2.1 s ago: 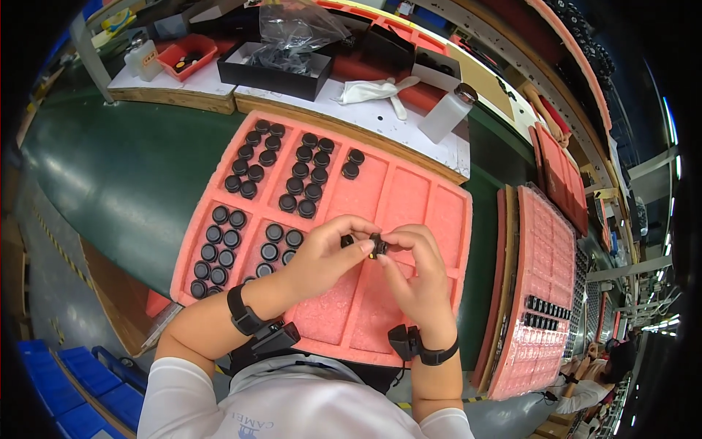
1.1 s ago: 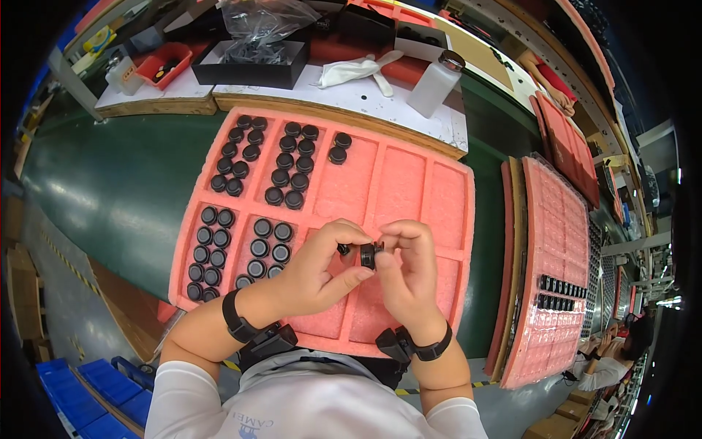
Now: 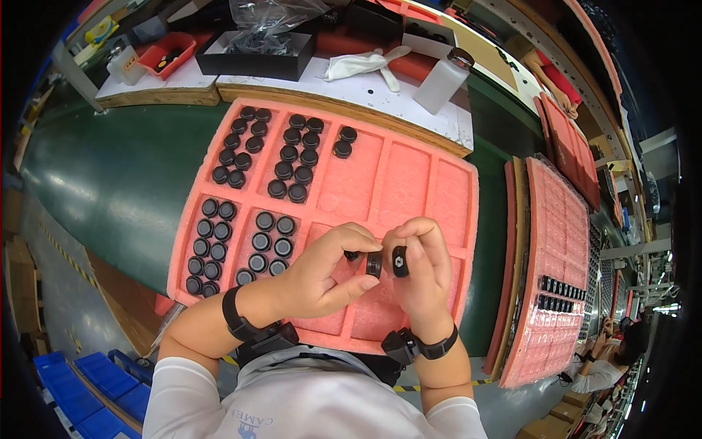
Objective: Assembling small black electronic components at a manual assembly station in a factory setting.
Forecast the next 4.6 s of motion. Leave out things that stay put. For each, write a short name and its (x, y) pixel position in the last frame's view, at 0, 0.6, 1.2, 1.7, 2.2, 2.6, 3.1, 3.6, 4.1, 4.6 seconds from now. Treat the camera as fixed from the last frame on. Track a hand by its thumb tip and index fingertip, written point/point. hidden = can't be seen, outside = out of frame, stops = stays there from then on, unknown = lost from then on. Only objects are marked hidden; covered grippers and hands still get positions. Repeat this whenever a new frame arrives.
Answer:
round black component: (374, 264) (373, 249) (533, 321) (574, 307) (573, 290) (575, 309) stops
black oval cap with white logo: (400, 261) (384, 250) (535, 322) hidden hidden hidden hidden hidden hidden hidden
round black component: (342, 149) (342, 149) (342, 149) (342, 149) (342, 149) (342, 149) (344, 150) (344, 169) (366, 235) (372, 242)
black oval cap with white logo: (351, 255) (349, 243) (350, 232) (353, 230) (354, 235) (376, 244) (386, 240) (398, 236) (411, 231) (384, 244)
left hand: (373, 283)/(376, 248) (370, 268)/(373, 234) (352, 237)/(363, 220) (351, 234)/(356, 233) (351, 242)/(349, 244) (371, 251)/(365, 251) (372, 233)/(369, 245) (351, 212)/(353, 208) (354, 234)/(376, 217) (369, 262)/(372, 225)
right hand: (400, 248)/(392, 231) (379, 261)/(392, 237) (533, 331)/(541, 318) (574, 307)/(578, 307) (576, 292)/(582, 288) (431, 274)/(422, 262) (355, 148)/(358, 145) (353, 174)/(354, 158) (424, 226)/(404, 217) (390, 245)/(394, 224)

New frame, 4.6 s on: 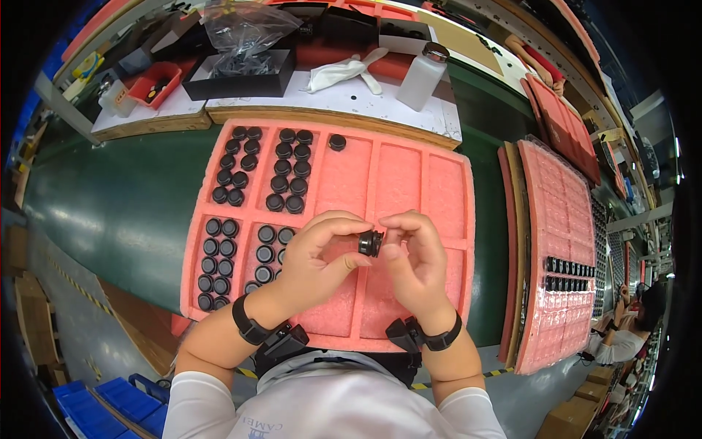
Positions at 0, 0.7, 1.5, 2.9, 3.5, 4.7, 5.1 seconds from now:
round black component: (367, 244) (369, 252) (368, 254) (583, 301) (585, 286) hidden hidden
black oval cap with white logo: (378, 244) (392, 252) (379, 255) (586, 303) hidden hidden hidden
left hand: (367, 263)/(366, 227) (369, 272)/(368, 236) (370, 275)/(366, 239) (352, 236)/(359, 241) (361, 245)/(362, 244) (375, 251)/(373, 248) (373, 251)/(371, 248)
right hand: (385, 244)/(386, 224) (388, 240)/(388, 224) (398, 242)/(397, 225) (581, 305)/(587, 300) (586, 279)/(589, 281) (586, 263)/(597, 218) unknown

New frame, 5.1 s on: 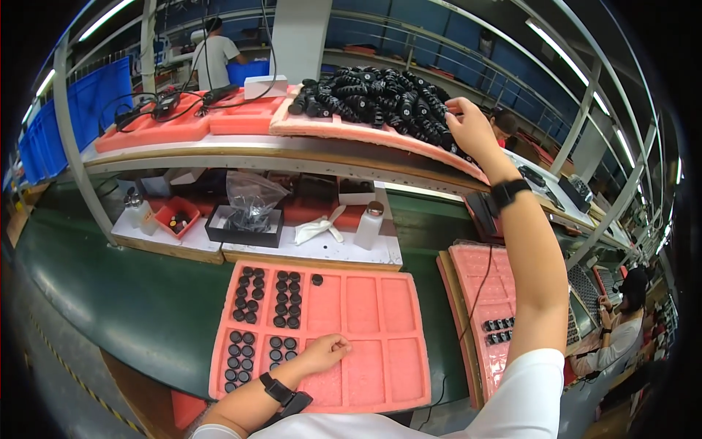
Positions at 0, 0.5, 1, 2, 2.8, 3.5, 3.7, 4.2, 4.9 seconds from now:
curved stack of black oval caps: hidden hidden (455, 106) (456, 101) (376, 353) (355, 364) (355, 370) (333, 381) (312, 363)
left hand: (349, 349)/(348, 348) (350, 351)/(350, 350) (350, 352)/(351, 351) (352, 351)/(352, 350) (351, 346)/(356, 324) (360, 359)/(350, 346) (366, 364)/(360, 351) (335, 373)/(343, 366) (318, 347)/(328, 350)
right hand: (447, 115)/(448, 105) (424, 93)/(436, 97) (444, 84)/(442, 93) (455, 81)/(445, 93) (385, 327)/(362, 340) (367, 376)/(357, 367) (361, 387)/(353, 373) (370, 379)/(360, 372) (334, 331)/(325, 330)

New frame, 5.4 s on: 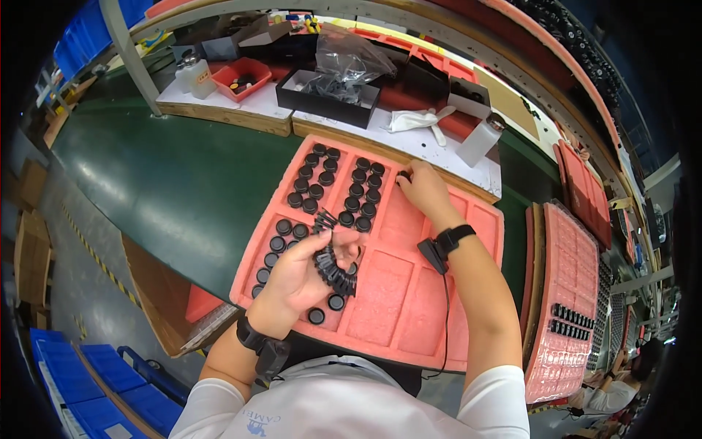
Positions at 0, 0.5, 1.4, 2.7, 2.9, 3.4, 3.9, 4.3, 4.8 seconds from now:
round black component: (403, 177) (416, 291) (485, 328) (449, 269) (448, 269) (447, 274) stops
curved stack of black oval caps: (327, 261) (206, 233) (274, 268) (420, 256) (424, 253) (415, 264) stops
black oval cap with white logo: hidden hidden hidden (455, 271) (475, 273) (457, 276) (468, 277) (460, 281) (454, 279)
pink foam compartment tray: (384, 245) (384, 245) (432, 266) stops
left hand: (327, 226)/(352, 227) (207, 201)/(214, 211) (282, 242)/(288, 254) (441, 277)/(440, 265) (441, 275)/(445, 267) (438, 290)/(440, 260) (436, 297)/(440, 264) (438, 296)/(440, 262) (437, 291)/(439, 264)
right hand: (405, 177)/(412, 170) (422, 294)/(423, 282) (487, 331)/(489, 322) (453, 277)/(461, 259) (484, 269)/(467, 256) (458, 279)/(461, 259) (469, 275)/(464, 262) (475, 274)/(464, 262) (456, 287)/(460, 261)

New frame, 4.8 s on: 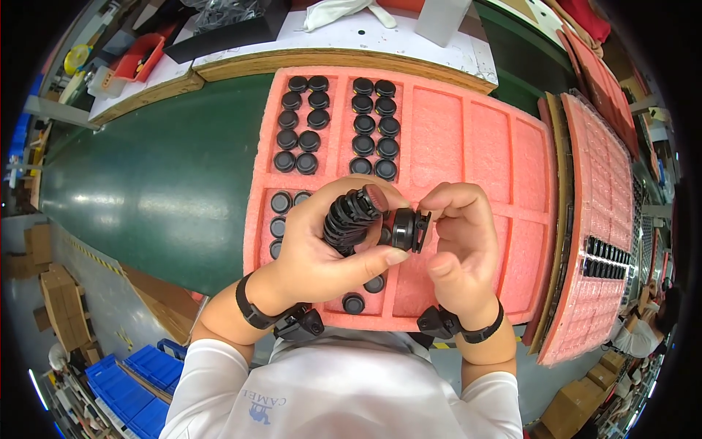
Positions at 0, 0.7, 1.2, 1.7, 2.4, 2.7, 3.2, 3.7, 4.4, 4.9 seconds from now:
round black component: (405, 229) (453, 234) (601, 310) (633, 284) (624, 275) (629, 274) (629, 274) hidden hidden hidden
curved stack of black oval caps: (349, 217) (354, 204) (359, 219) (360, 213) (366, 212) (363, 214) (377, 229) (344, 202) (352, 194) (341, 195)
black oval cap with white logo: (423, 232) (472, 240) (597, 306) hidden hidden hidden hidden hidden hidden hidden
round black component: (381, 208) (381, 208) (381, 208) (381, 208) (381, 208) (381, 208) hidden hidden (405, 214) (391, 211)
black oval cap with white logo: hidden hidden hidden hidden hidden hidden hidden (414, 225) (413, 218) (441, 210)
left hand: (396, 254)/(395, 209) (344, 185)/(380, 188) (332, 180)/(387, 209) (338, 177)/(382, 204) (345, 184)/(383, 208) (343, 182)/(382, 207) (381, 202)/(401, 232) (343, 156)/(385, 212) (377, 212)/(398, 205) (386, 230)/(397, 195)
right hand: (420, 253)/(428, 203) (466, 254)/(482, 222) (593, 312)/(599, 302) (629, 285)/(633, 284) (622, 276)/(626, 273) (631, 272)/(635, 266) (487, 293)/(489, 271) (419, 231)/(413, 209) (413, 234)/(418, 206) (462, 200)/(429, 187)

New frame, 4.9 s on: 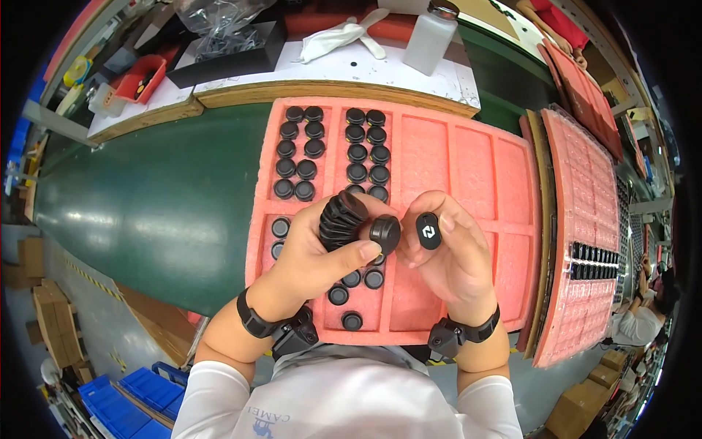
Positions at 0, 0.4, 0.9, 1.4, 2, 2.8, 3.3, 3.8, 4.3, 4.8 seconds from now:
curved stack of black oval caps: (340, 221) (347, 249) (347, 250) (349, 255) (350, 257) (350, 230) (360, 241) (361, 244) (359, 246) (365, 249)
round black component: (384, 234) (391, 247) (394, 249) (399, 254) (400, 256) (393, 233) (556, 281) (573, 291) stops
black oval cap with white logo: (429, 230) (415, 241) (427, 247) (417, 253) (417, 255) (410, 234) (565, 285) (579, 293) stops
left hand: (381, 250)/(390, 219) (386, 268)/(390, 224) (387, 273)/(393, 230) (390, 276)/(394, 231) (391, 278)/(396, 235) (387, 251)/(386, 216) (354, 232)/(380, 233) (350, 232)/(382, 237) (347, 227)/(383, 240) (367, 225)/(388, 250)
right hand: (447, 220)/(418, 211) (415, 249)/(412, 220) (423, 243)/(415, 220) (433, 245)/(429, 220) (422, 249)/(421, 221) (401, 252)/(414, 220) (550, 291)/(560, 279) (573, 298)/(579, 289) (570, 306)/(579, 290) (394, 255)/(388, 223)

